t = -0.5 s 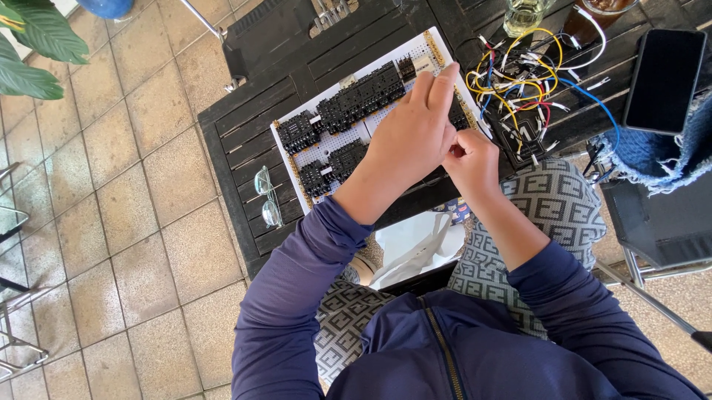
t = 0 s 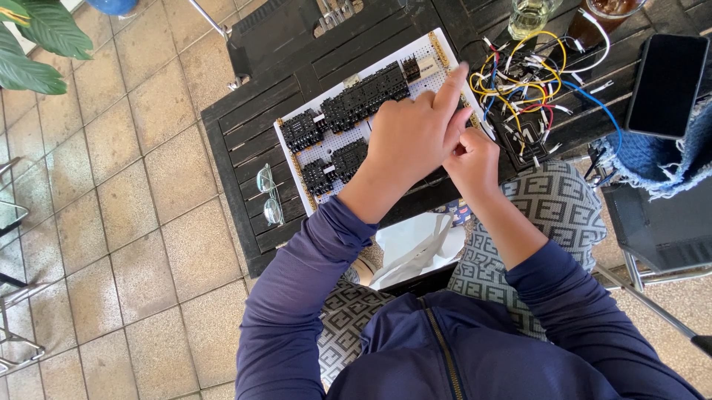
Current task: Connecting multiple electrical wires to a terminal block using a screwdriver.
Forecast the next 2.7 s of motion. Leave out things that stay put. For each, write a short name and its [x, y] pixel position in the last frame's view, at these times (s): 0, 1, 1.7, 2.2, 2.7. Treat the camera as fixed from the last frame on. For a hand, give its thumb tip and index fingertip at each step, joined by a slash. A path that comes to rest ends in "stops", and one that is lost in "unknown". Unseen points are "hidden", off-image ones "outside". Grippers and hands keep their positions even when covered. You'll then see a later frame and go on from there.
left hand: [462, 114]/[456, 71] [462, 111]/[454, 66] [470, 114]/[460, 51] [463, 103]/[461, 62] [454, 107]/[471, 68]
right hand: [449, 140]/[470, 157] [447, 139]/[469, 157] [450, 134]/[467, 156] [449, 141]/[459, 156] [443, 141]/[443, 146]

